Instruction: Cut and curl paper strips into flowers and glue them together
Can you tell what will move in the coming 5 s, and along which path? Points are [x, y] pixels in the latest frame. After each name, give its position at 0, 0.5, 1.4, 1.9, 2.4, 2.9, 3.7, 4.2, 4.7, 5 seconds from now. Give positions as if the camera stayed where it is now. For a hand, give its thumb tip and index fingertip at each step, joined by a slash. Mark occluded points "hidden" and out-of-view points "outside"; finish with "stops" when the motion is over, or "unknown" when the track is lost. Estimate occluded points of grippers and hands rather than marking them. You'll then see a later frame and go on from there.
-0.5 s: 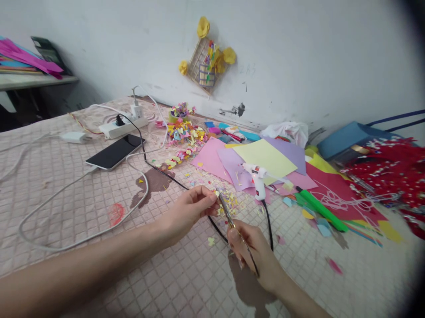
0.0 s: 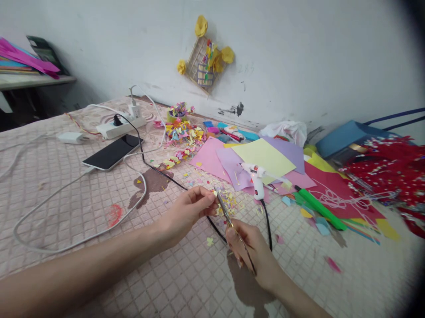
gold-handled scissors: [230, 223] [230, 224] [241, 215] stops
small pale yellow paper cutout: [215, 193] [215, 194] [221, 216] [224, 226] [226, 222] [225, 222] [226, 222] [225, 222] [227, 228] [225, 219]
left hand: [218, 197]/[212, 202] [218, 197]/[211, 202] [225, 215]/[218, 219] [228, 228]/[222, 232] [228, 225]/[220, 227] [228, 226]/[221, 226] [228, 222]/[222, 227] [229, 226]/[222, 228] [230, 231]/[227, 228] [229, 223]/[223, 223]
right hand: [225, 227]/[234, 248] [222, 227]/[233, 247] [227, 225]/[229, 228] [227, 229]/[230, 232] [228, 223]/[230, 228] [230, 224]/[231, 229] [230, 222]/[231, 229] [229, 224]/[229, 230] [230, 228]/[235, 236] [230, 223]/[230, 229]

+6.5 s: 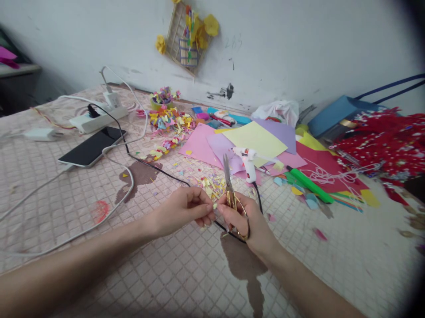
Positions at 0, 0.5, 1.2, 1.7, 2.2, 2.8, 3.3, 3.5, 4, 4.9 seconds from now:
gold-handled scissors: [231, 197] [229, 204] [227, 211] [228, 213] [227, 212] [226, 211] [229, 213] stops
small pale yellow paper cutout: [214, 206] [209, 193] [204, 184] [204, 185] [204, 185] [203, 187] stops
left hand: [217, 208]/[213, 213] [212, 196]/[205, 199] [207, 186]/[200, 192] [207, 186]/[201, 191] [206, 187]/[200, 191] [205, 188]/[201, 193] stops
right hand: [218, 205]/[219, 211] [226, 207]/[226, 225] [221, 217]/[234, 231] [221, 216]/[236, 232] [222, 216]/[238, 233] [224, 217]/[233, 234] [226, 218]/[243, 234] stops

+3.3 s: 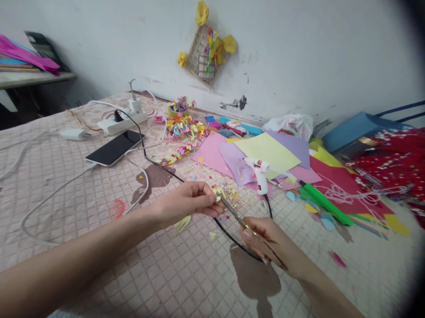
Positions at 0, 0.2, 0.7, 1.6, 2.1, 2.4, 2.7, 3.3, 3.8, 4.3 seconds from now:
gold-handled scissors: [244, 224] [244, 225] [244, 225] [244, 225] [262, 222] [312, 231] stops
small pale yellow paper cutout: [218, 198] [218, 198] [217, 198] [217, 199] [215, 191] [214, 188] [214, 188] [214, 191] [219, 199] [220, 201]
left hand: [220, 199]/[215, 203] [220, 198]/[215, 202] [220, 198]/[215, 203] [220, 199]/[214, 202] [217, 193]/[211, 197] [214, 188]/[210, 192] [215, 188]/[209, 192] [216, 191]/[211, 195] [222, 201]/[220, 208] [222, 202]/[219, 209]
right hand: [240, 230]/[256, 249] [240, 229]/[256, 249] [241, 229]/[257, 247] [241, 229]/[257, 247] [248, 227]/[267, 238] [305, 236]/[314, 244] [314, 234]/[317, 235] [232, 203]/[229, 202] [221, 204]/[223, 205] [222, 205]/[224, 207]

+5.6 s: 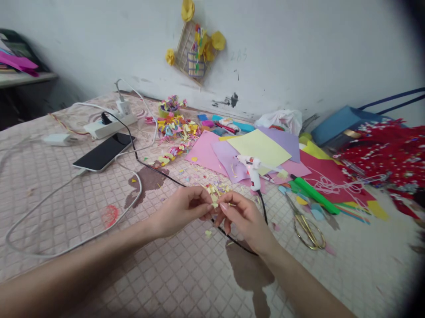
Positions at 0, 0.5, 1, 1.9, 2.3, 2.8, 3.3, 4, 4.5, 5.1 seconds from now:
right hand: [219, 205]/[218, 209] [219, 209]/[218, 214] [220, 210]/[219, 214] [220, 211]/[214, 213] [220, 212]/[214, 213] [219, 211]/[214, 213] [220, 213]/[216, 214] [220, 212]/[215, 213] [219, 213]/[216, 216] [219, 214]/[215, 218]

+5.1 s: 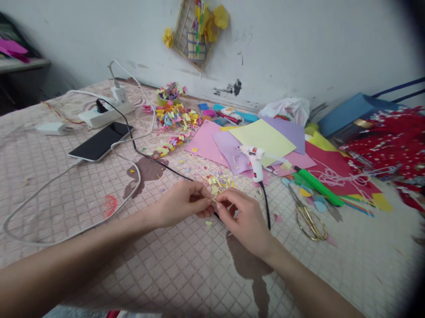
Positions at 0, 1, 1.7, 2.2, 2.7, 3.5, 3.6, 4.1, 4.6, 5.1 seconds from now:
small pale yellow paper cutout: [214, 202] [214, 199] [215, 200] [201, 173] [185, 177] [184, 183] [181, 182] [173, 198] [180, 197] [197, 185]
left hand: [216, 203]/[214, 207] [218, 197]/[213, 206] [218, 203]/[213, 206] [202, 176]/[198, 179] [186, 179]/[183, 183] [184, 182]/[179, 188] [181, 183]/[176, 190] [173, 197]/[169, 206] [177, 199]/[175, 205] [192, 185]/[191, 191]
right hand: [220, 205]/[216, 209] [219, 203]/[219, 208] [218, 204]/[219, 208] [220, 203]/[221, 207] [219, 209]/[222, 213] [240, 191]/[241, 198] [239, 191]/[239, 196] [201, 189]/[197, 192] [223, 189]/[220, 192] [249, 167]/[253, 166]

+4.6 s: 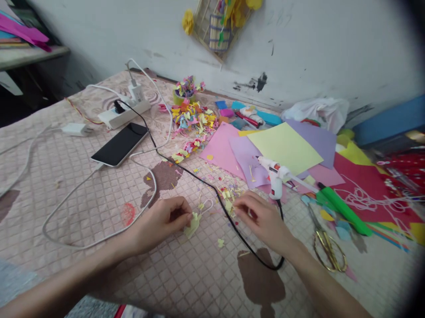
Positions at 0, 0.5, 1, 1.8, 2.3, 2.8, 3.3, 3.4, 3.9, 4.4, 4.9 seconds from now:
small pale yellow paper cutout: [195, 216] [213, 205] [215, 196] [216, 202] [217, 203] [210, 195] [207, 210] [209, 211] [210, 211] [210, 210] hidden
white hot glue gun: [276, 173] [276, 172] [292, 183] [273, 201] [272, 201] [287, 171] [281, 172] stops
left hand: [192, 218]/[189, 222] [208, 206]/[206, 211] [206, 198]/[214, 198] [207, 205]/[217, 205] [206, 205]/[217, 205] [202, 194]/[205, 197] [202, 208]/[203, 212] stops
right hand: [239, 210]/[235, 212] [268, 183]/[272, 181] [288, 194]/[282, 210] [273, 212]/[274, 233] [272, 214]/[273, 236] [276, 180]/[277, 187] [284, 194]/[286, 182] [286, 196]/[287, 183] [288, 197]/[288, 184] stops

